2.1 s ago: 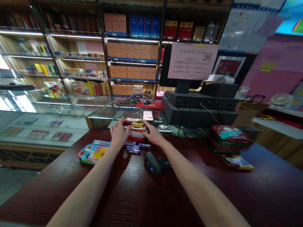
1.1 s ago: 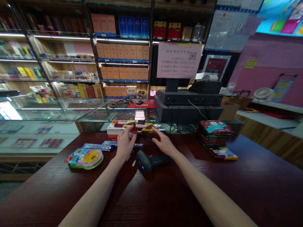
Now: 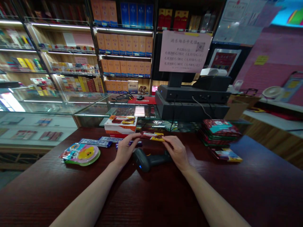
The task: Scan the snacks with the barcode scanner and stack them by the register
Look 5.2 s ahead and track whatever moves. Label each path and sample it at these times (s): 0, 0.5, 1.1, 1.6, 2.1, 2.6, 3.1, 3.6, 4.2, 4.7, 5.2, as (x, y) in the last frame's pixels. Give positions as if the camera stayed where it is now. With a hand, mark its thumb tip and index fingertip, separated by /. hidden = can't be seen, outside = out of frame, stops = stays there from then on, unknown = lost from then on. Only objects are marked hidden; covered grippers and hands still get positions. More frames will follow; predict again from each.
red and yellow chocolate bar: (152, 136) (152, 139) (152, 139) (150, 141) (148, 138) (142, 133) stops
black handheld barcode scanner: (147, 160) (147, 160) (147, 160) (147, 160) (147, 160) (147, 160) (147, 160) (151, 152) (157, 148) (158, 146) (152, 158)
left hand: (139, 139)/(140, 135) (139, 139)/(141, 131) (142, 145)/(141, 128) (140, 146)/(142, 128) (139, 144)/(141, 129) (134, 140)/(133, 126) stops
right hand: (164, 142)/(161, 138) (164, 138)/(162, 136) (163, 133)/(162, 134) (161, 136)/(159, 135) (161, 136)/(159, 134) (155, 165)/(153, 145) (153, 167)/(148, 150) (157, 161)/(153, 149) (162, 159)/(158, 148) (162, 158)/(159, 148) (159, 168)/(154, 155)

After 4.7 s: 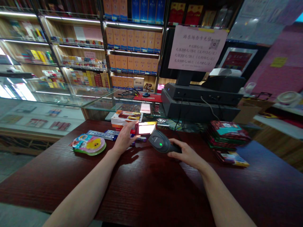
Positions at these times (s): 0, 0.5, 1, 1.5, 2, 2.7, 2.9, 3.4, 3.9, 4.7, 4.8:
red and yellow chocolate bar: (145, 129) (146, 128) (147, 128) (149, 129) (154, 133) (154, 133) (155, 132) (156, 135) (158, 133) (159, 133) (161, 132)
black handheld barcode scanner: (163, 143) (156, 154) (151, 160) stops
left hand: (139, 135)/(138, 121) (139, 135)/(138, 121) (139, 135)/(138, 121) (141, 135)/(141, 122) (144, 139)/(146, 124) (146, 138)/(144, 130) (146, 137)/(145, 128) (144, 131)/(142, 126) (146, 139)/(143, 124) (148, 140)/(147, 124) (150, 140)/(149, 124)
right hand: (167, 154)/(164, 145) (163, 165)/(158, 151) (159, 169)/(153, 154) (164, 143)/(161, 138) (164, 137)/(162, 132) (164, 137)/(163, 135) (166, 136)/(165, 134) (168, 137)/(164, 134) (171, 136)/(166, 130) (170, 140)/(169, 127) (171, 140)/(173, 124)

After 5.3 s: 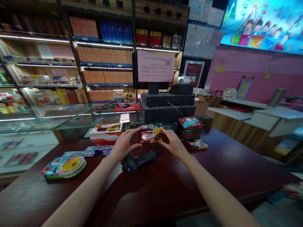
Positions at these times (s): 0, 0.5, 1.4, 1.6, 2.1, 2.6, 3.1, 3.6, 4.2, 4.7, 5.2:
red and yellow chocolate bar: (151, 136) (175, 140) (196, 143) (197, 143) stops
left hand: (141, 145)/(140, 128) (165, 147)/(167, 130) (190, 149)/(187, 135) (192, 149)/(187, 136) (193, 147)/(186, 136) (193, 147)/(186, 136) (193, 148)/(186, 137) (185, 146)/(184, 139) (165, 138)/(165, 136) (142, 135)/(143, 135) (127, 136)/(128, 135)
right hand: (161, 141)/(159, 126) (185, 146)/(184, 133) (206, 150)/(201, 137) (206, 150)/(201, 138) (205, 147)/(200, 140) (205, 146)/(201, 139) (207, 147)/(203, 139) (207, 148)/(201, 141) (186, 146)/(180, 140) (167, 146)/(162, 140) (149, 145)/(144, 140)

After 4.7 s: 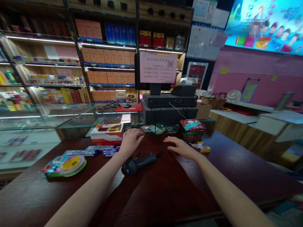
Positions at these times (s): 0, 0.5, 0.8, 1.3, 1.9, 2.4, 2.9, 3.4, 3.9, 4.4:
red and yellow chocolate bar: (109, 129) (109, 129) (109, 129) (109, 129) (111, 128) (113, 130) (127, 132) (137, 137) (137, 139) (136, 140)
left hand: (142, 137)/(144, 136) (127, 136)/(128, 136) (114, 134)/(116, 133) (103, 131)/(100, 125) (107, 132)/(97, 123) (106, 133)/(100, 124) (116, 137)/(115, 129) (126, 142)/(126, 134) (126, 145)/(127, 136) (124, 146)/(126, 136)
right hand: (168, 148)/(163, 142) (149, 147)/(144, 141) (137, 144)/(132, 140) (123, 135)/(119, 130) (115, 136)/(117, 121) (119, 135)/(120, 122) (134, 135)/(135, 126) (145, 142)/(146, 133) (147, 145)/(146, 132) (146, 145)/(144, 132)

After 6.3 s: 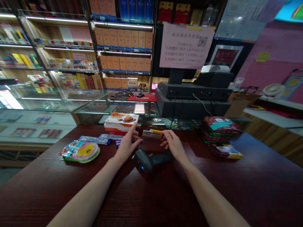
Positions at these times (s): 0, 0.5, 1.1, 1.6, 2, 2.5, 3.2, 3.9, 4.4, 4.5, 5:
red and yellow chocolate bar: (151, 134) (151, 135) (147, 133) (141, 131) (140, 130) (139, 130) (139, 130) (139, 130) (140, 130) (141, 130) (145, 131)
black handheld barcode scanner: (149, 161) (149, 161) (149, 161) (148, 161) (147, 161) (150, 153) (154, 147) (151, 155) (147, 159) stops
left hand: (141, 139)/(138, 124) (140, 140)/(142, 125) (137, 139)/(137, 125) (133, 136)/(132, 123) (131, 136)/(130, 123) (130, 136)/(130, 123) (130, 136)/(130, 123) (130, 136)/(130, 123) (131, 135)/(131, 123) (132, 135)/(131, 123) (135, 136)/(135, 123)
right hand: (165, 131)/(162, 134) (164, 130)/(162, 135) (163, 134)/(164, 128) (157, 168)/(152, 149) (156, 171)/(148, 154) (156, 162)/(152, 148) (160, 156)/(156, 144) (158, 163)/(153, 150) (156, 169)/(150, 154) (156, 169)/(150, 155) (162, 137)/(160, 134)

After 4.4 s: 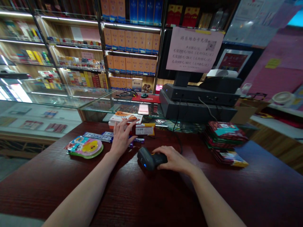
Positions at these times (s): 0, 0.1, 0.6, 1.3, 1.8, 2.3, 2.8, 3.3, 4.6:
red and yellow chocolate bar: (144, 130) (144, 130) (148, 131) (154, 135) (156, 134) (156, 133) (156, 133) (154, 136) (191, 141)
left hand: (135, 135)/(135, 122) (135, 135)/(136, 122) (138, 136)/(139, 123) (142, 137)/(145, 126) (143, 136)/(148, 125) (142, 134)/(145, 129) (141, 137)/(144, 134) (140, 141)/(145, 127) (174, 144)/(183, 134)
right hand: (158, 170)/(152, 155) (157, 170)/(152, 155) (166, 139)/(163, 136) (167, 134)/(164, 136) (167, 134)/(167, 135) (168, 134)/(171, 130) (166, 142)/(170, 129) (165, 147)/(168, 129) (201, 150)/(197, 140)

